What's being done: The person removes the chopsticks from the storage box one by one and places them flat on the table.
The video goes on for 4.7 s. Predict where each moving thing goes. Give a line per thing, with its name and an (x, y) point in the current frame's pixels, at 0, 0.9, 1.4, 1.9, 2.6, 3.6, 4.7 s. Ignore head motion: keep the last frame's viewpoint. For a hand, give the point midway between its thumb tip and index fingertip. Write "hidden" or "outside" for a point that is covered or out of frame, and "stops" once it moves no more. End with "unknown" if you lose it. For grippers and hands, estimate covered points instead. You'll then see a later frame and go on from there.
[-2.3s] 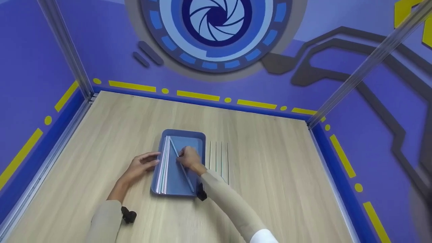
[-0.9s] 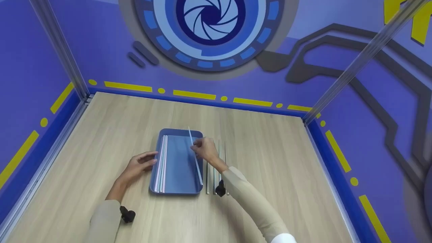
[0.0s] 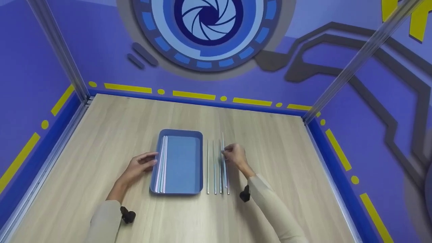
light blue chopstick: (225, 161) (234, 169) stops
pink chopstick: hidden hidden hidden hidden (164, 165) (164, 165) (178, 164)
right hand: (225, 153) (236, 160) (234, 162) (234, 161) (226, 151) (169, 160) (178, 160)

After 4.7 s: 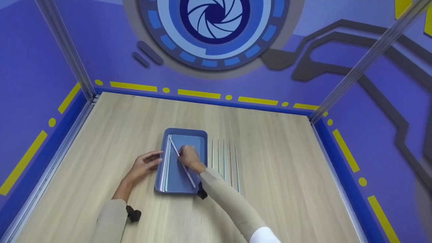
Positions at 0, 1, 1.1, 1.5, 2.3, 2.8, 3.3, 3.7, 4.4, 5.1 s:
pink chopstick: (182, 163) (185, 160) (186, 159) (192, 156) (210, 156) (225, 155) (233, 158) (238, 161) (241, 166) (243, 168)
right hand: (182, 159) (184, 154) (185, 153) (192, 151) (210, 150) (226, 149) (234, 152) (239, 155) (244, 160) (244, 163)

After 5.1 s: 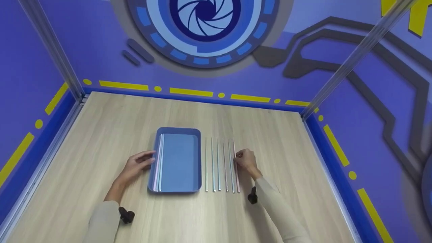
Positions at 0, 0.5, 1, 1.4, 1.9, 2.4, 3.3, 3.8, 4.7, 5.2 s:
pale green chopstick: (161, 163) (161, 163) (161, 163) (161, 163) (161, 163) (161, 163) (176, 160) (182, 156) (199, 150) (218, 149)
right hand: (238, 160) (238, 160) (236, 155) (222, 148) (181, 153) (166, 159) (177, 160) (184, 156) (200, 147) (219, 146)

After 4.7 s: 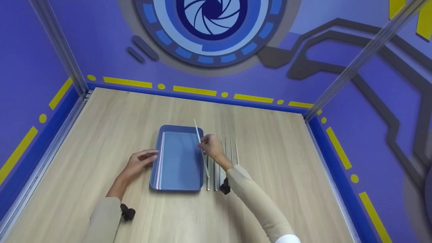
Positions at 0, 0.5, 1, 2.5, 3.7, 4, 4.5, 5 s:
pale green chopstick: (202, 148) (220, 148) (232, 151) (246, 164) stops
right hand: (202, 146) (221, 146) (233, 148) (247, 161) (245, 158) (238, 152) (214, 147) (188, 149)

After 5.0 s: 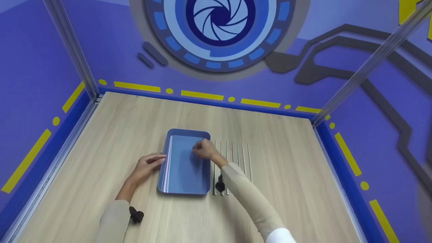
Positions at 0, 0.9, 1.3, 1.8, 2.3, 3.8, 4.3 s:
light blue chopstick: (169, 165) (169, 165) (170, 165) (183, 168) (186, 166) (213, 158) (227, 158)
right hand: (195, 153) (175, 158) (175, 159) (182, 163) (183, 159) (212, 150) (227, 152)

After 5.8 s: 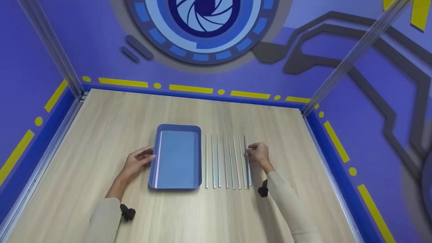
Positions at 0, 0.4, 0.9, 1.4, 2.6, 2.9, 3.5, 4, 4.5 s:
pink chopstick: (159, 159) (159, 159) (159, 159) (159, 159) (159, 159) (159, 159) (160, 160) (173, 159) (180, 155)
right hand: (250, 152) (250, 156) (248, 157) (250, 152) (177, 151) (165, 154) (164, 157) (174, 157) (180, 152)

